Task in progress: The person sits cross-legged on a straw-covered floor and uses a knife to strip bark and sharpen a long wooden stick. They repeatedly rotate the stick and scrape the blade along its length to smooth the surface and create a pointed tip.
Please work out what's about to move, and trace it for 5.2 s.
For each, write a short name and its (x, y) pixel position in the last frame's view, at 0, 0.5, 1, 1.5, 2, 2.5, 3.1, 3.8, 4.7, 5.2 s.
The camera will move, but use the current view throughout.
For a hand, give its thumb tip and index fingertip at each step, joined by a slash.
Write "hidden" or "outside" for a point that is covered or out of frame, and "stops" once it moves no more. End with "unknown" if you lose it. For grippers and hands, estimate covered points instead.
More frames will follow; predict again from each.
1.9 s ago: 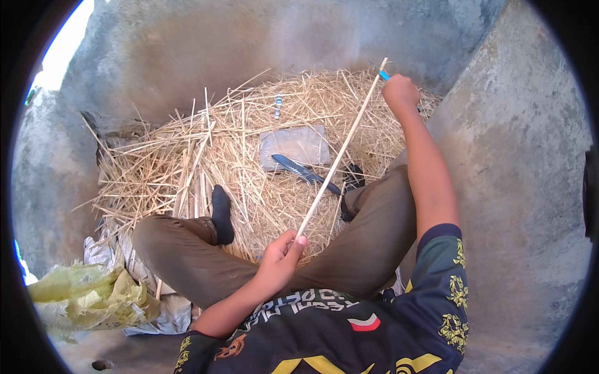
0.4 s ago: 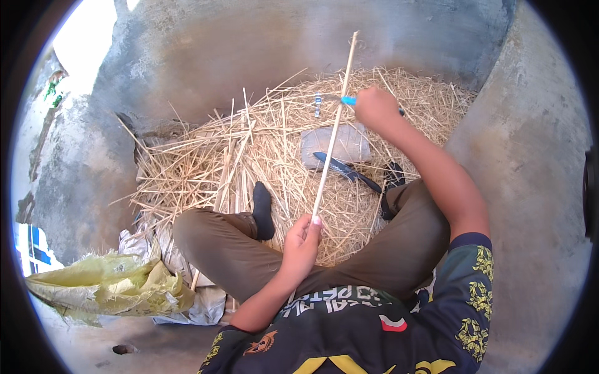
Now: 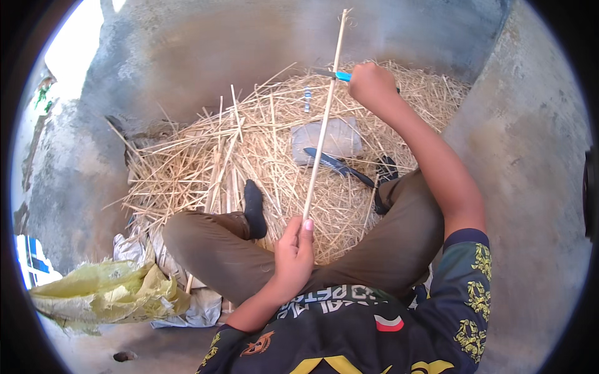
long thin wooden stick: (321, 143) (349, 152) (320, 156) (323, 145) (325, 139) (314, 146) (309, 146) (346, 155) (333, 160) (347, 159)
blue utility knife: (346, 77) (391, 48) (345, 88) (359, 67) (355, 74) (334, 80) (326, 119) (380, 67) (356, 89) (378, 77)
left hand: (311, 223)/(314, 232) (323, 233)/(323, 240) (308, 215)/(313, 230) (308, 219)/(311, 239) (305, 217)/(306, 239) (299, 217)/(302, 240) (294, 213)/(303, 229) (320, 229)/(324, 243) (319, 232)/(322, 241) (325, 234)/(328, 243)
right hand: (358, 82)/(359, 84) (402, 56)/(401, 59) (360, 92)/(361, 92) (369, 76)/(370, 75) (368, 81)/(370, 83) (349, 85)/(351, 88) (343, 122)/(345, 123) (386, 76)/(388, 76) (368, 96)/(369, 96) (389, 81)/(390, 84)

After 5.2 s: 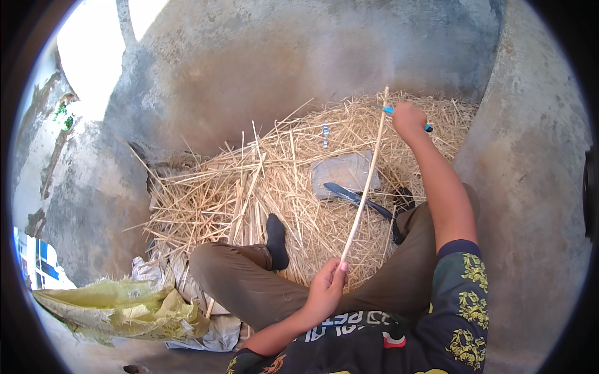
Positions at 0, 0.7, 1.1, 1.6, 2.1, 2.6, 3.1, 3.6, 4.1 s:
long thin wooden stick: (365, 194) (362, 187) (338, 176) (321, 193) (320, 189) (323, 181) (334, 179) (346, 178) (340, 188)
blue utility knife: (390, 111) (398, 98) (403, 94) (364, 172) (349, 180) (350, 189) (354, 170) (375, 104) (360, 121)
left hand: (346, 265)/(348, 273) (339, 255)/(345, 260) (326, 245)/(324, 240) (344, 206)/(338, 199) (339, 214)/(335, 202) (312, 214)/(327, 215) (326, 223)/(334, 242) (334, 228)/(340, 247) (334, 226)/(339, 244)
right hand: (400, 115)/(401, 117) (393, 112)/(400, 115) (405, 101)/(411, 103) (361, 171)/(374, 172) (325, 194)/(350, 202) (341, 187)/(356, 192) (342, 153)/(354, 167) (369, 100)/(380, 118) (360, 119)/(368, 129)

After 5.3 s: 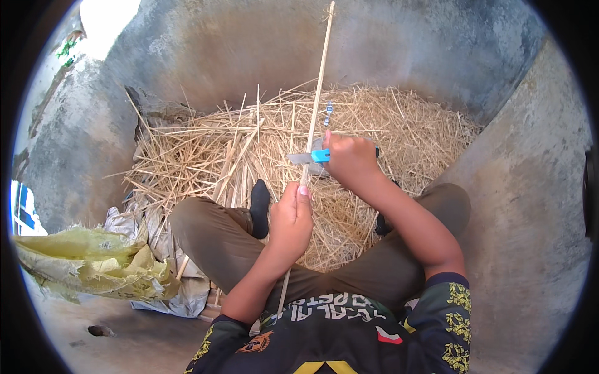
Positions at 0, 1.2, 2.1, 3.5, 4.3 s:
long thin wooden stick: (310, 148) (317, 170) (340, 164) (363, 157) (334, 154)
blue utility knife: (324, 155) (333, 156) (366, 113) (400, 100) (364, 135)
left hand: (305, 187)/(308, 201) (318, 197)/(310, 203) (331, 211)/(327, 216) (338, 219)/(343, 213) (327, 199)/(330, 193)
right hand: (325, 137)/(335, 154) (345, 149)/(352, 158) (371, 119)/(376, 127) (404, 102)/(405, 111) (361, 127)/(368, 136)

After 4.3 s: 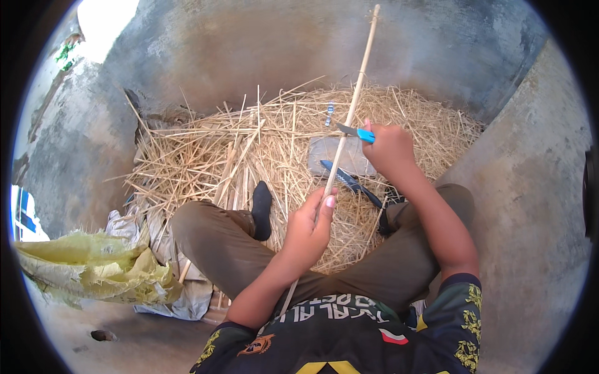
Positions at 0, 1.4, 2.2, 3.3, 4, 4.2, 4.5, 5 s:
long thin wooden stick: (338, 156) (360, 162) (329, 151) (359, 153) (354, 138) (390, 154) (359, 137) (380, 151)
blue utility knife: (367, 137) (398, 88) (344, 139) (388, 80) (376, 94) (426, 75) (380, 107) (429, 73)
left hand: (331, 201)/(334, 196) (340, 227)/(336, 208) (320, 197)/(330, 191) (339, 227)/(345, 213) (337, 227)/(342, 211) (351, 241)/(357, 226) (334, 222)/(341, 209) (342, 224)/(348, 216)
right hand: (364, 128)/(372, 137) (401, 97)/(406, 98) (345, 130)/(357, 141) (388, 86)/(391, 96) (380, 87)/(386, 99) (425, 75)/(427, 85) (381, 95)/(388, 109) (428, 76)/(430, 83)

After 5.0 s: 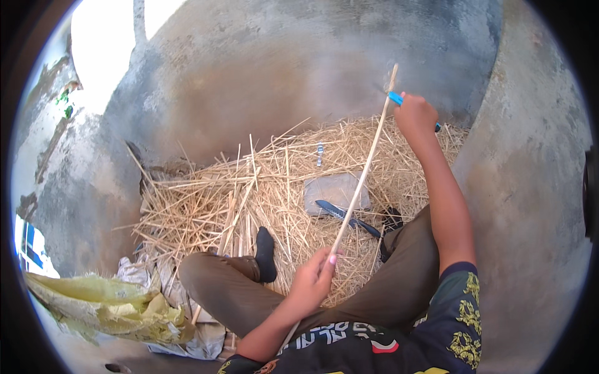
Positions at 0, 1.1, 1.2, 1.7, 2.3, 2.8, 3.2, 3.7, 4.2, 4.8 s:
long thin wooden stick: (359, 187) (313, 188) (312, 190) (317, 183) (314, 187) (315, 206) (323, 197) (326, 190) stops
blue utility knife: (398, 99) (310, 222) (308, 227) (310, 220) (310, 223) (323, 190) (343, 152) (354, 135) (362, 128) (358, 133)
left hand: (332, 259)/(338, 251) (290, 230)/(309, 242) (290, 231)/(309, 244) (291, 236)/(313, 247) (301, 234)/(317, 236) (301, 238)/(319, 245) (315, 245)/(309, 228) (309, 238)/(326, 237) (310, 239)/(320, 252) (310, 239)/(311, 237)
right hand: (397, 103)/(401, 108) (312, 200)/(325, 208) (311, 204)/(324, 210) (314, 197)/(327, 205) (318, 210)/(325, 208) (324, 182)/(335, 184) (324, 157)/(333, 165) (331, 139)/(331, 149) (339, 127)/(334, 140) (337, 133)/(332, 147)

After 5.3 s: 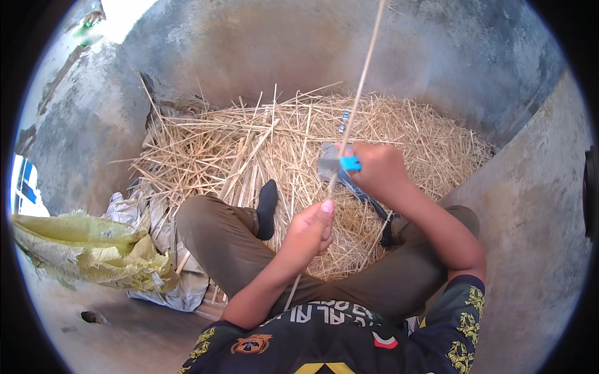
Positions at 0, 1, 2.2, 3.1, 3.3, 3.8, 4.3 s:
long thin wooden stick: (343, 148) (382, 160) (327, 147) (386, 157) (345, 157) (320, 156) (364, 156)
blue utility knife: (352, 164) (416, 98) (340, 158) (421, 104) (363, 141) (328, 171) (400, 105)
left hand: (327, 202)/(328, 223) (354, 222)/(351, 243) (318, 196)/(323, 218) (354, 224)/(348, 245) (333, 204)/(330, 225) (320, 198)/(319, 213) (345, 219)/(344, 234)
right hand: (345, 152)/(360, 161) (417, 91)/(419, 112) (342, 139)/(351, 153) (424, 102)/(426, 117) (368, 129)/(375, 146) (333, 156)/(342, 171) (406, 110)/(409, 117)

